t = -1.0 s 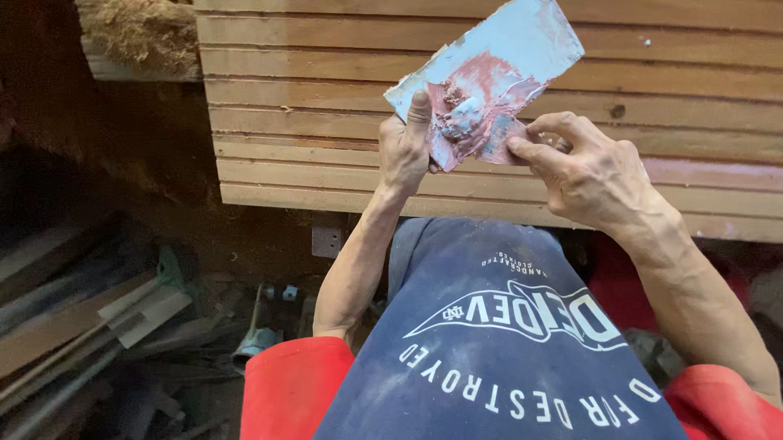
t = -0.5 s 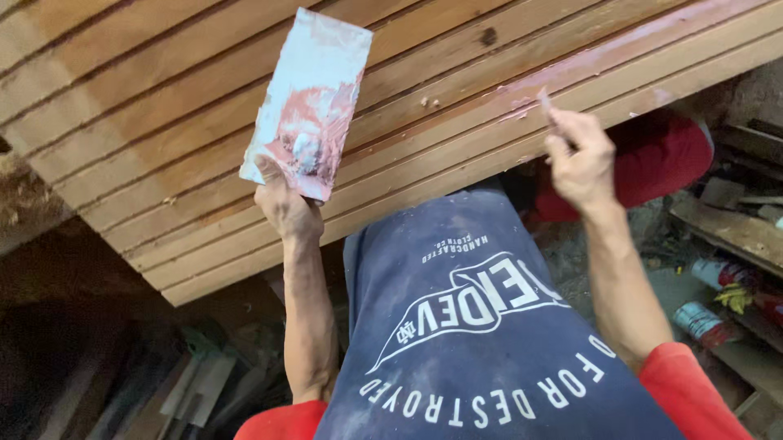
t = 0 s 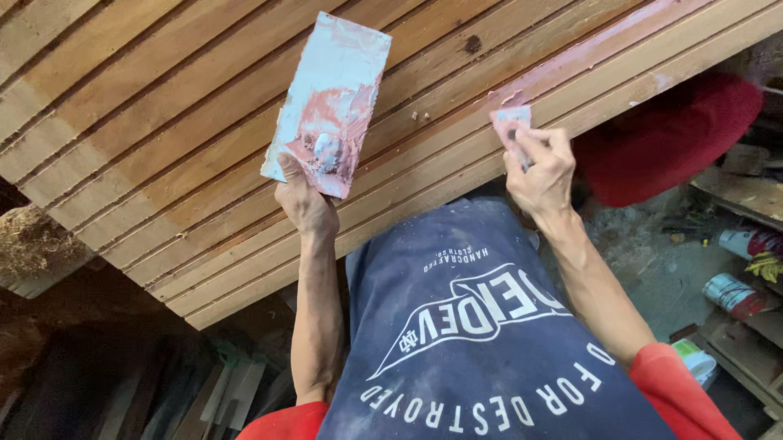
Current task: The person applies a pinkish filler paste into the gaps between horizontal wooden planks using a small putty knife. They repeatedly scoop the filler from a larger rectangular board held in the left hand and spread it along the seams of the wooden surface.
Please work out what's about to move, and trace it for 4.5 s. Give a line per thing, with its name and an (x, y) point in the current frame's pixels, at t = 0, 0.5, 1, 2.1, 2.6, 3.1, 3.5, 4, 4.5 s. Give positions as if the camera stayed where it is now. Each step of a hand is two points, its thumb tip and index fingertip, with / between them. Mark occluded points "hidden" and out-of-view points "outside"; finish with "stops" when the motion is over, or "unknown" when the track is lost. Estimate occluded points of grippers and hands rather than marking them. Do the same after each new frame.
rectangular pale blue board with pink filler: (328, 104) (321, 106) (324, 104) (361, 103) (403, 73) (405, 52) (350, 73) (266, 147) (290, 125)
small putty knife: (515, 130) (504, 126) (506, 136) (605, 63) (645, 34) (686, 20) (571, 66) (511, 124) (519, 114)
left hand: (281, 160)/(302, 137) (279, 158)/(300, 139) (280, 159)/(299, 139) (330, 164)/(338, 133) (371, 131)/(373, 103) (370, 105)/(368, 76) (311, 135)/(318, 107) (228, 204)/(251, 171) (243, 183)/(267, 150)
right hand: (512, 150)/(518, 128) (501, 153)/(508, 132) (515, 148)/(514, 133) (604, 85)/(605, 67) (640, 70)/(645, 49) (666, 43)/(675, 36) (562, 82)/(566, 76) (513, 150)/(512, 125) (506, 134)/(512, 127)

